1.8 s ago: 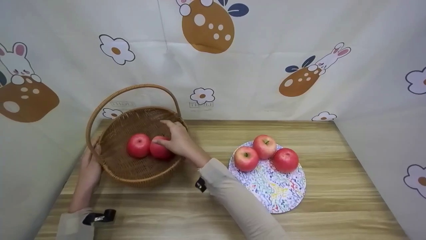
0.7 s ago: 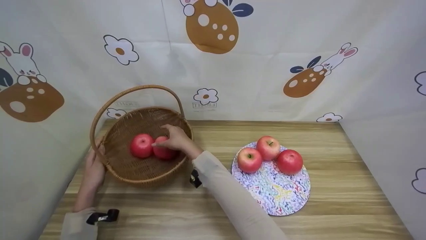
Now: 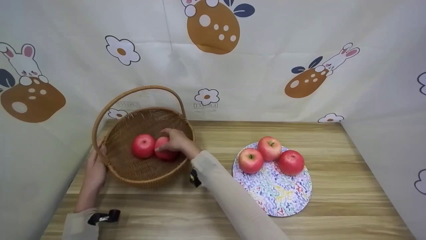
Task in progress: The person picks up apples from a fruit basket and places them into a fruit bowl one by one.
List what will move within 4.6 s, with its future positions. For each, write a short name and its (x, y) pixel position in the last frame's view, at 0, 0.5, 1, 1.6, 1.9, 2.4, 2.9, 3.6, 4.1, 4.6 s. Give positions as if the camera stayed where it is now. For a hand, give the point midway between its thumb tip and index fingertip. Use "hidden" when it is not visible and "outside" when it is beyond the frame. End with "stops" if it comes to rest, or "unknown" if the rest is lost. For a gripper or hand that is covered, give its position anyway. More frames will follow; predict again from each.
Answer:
red apple: (166, 149) (166, 149) (167, 149) (166, 147) (165, 145) (165, 142) stops

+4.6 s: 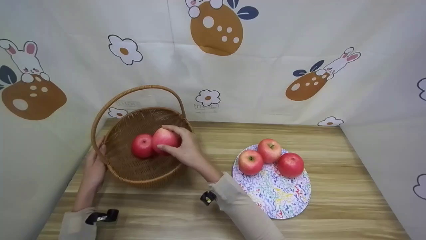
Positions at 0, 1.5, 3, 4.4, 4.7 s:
red apple: (166, 141) (172, 146) (187, 150) (204, 152) (205, 152)
right hand: (158, 138) (165, 144) (181, 148) (198, 150) (199, 149)

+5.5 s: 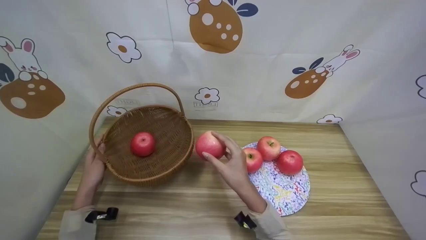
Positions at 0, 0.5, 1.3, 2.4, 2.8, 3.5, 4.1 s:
red apple: (210, 146) (215, 144) (222, 144) (235, 147) (239, 149) (245, 152) (254, 155)
right hand: (204, 144) (208, 142) (216, 142) (230, 147) (233, 148) (239, 150) (249, 153)

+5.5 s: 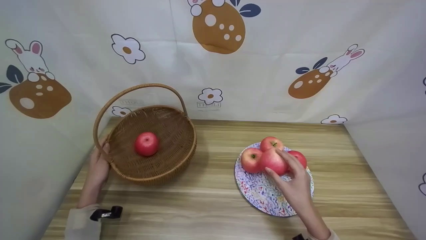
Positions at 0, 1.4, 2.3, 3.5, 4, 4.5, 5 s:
red apple: (274, 163) (277, 167) (273, 172) stops
right hand: (268, 161) (270, 165) (265, 172) (264, 173) (264, 171) (263, 171) (264, 167)

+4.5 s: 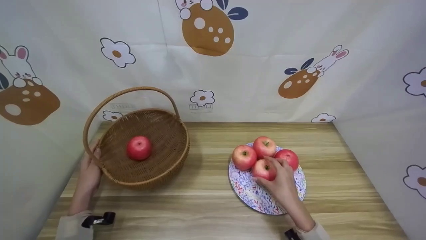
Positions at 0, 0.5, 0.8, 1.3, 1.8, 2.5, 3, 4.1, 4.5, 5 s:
right hand: (257, 170) (257, 166) (253, 161) (244, 158) (232, 156) (210, 152) (198, 150) (171, 143) (160, 143) (148, 141)

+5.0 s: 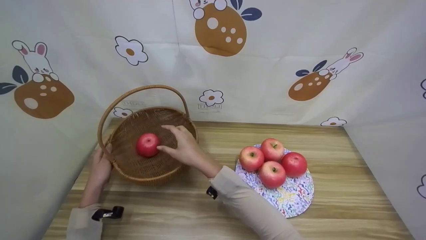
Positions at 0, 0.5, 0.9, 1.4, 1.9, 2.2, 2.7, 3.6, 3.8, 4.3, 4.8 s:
red apple: (148, 145) (148, 145) (148, 145) (148, 145) (148, 145) (148, 145) (148, 145) (150, 152) stops
right hand: (157, 139) (151, 135) (148, 134) (147, 134) (144, 134) (144, 134) (146, 141) (146, 149) (146, 152) stops

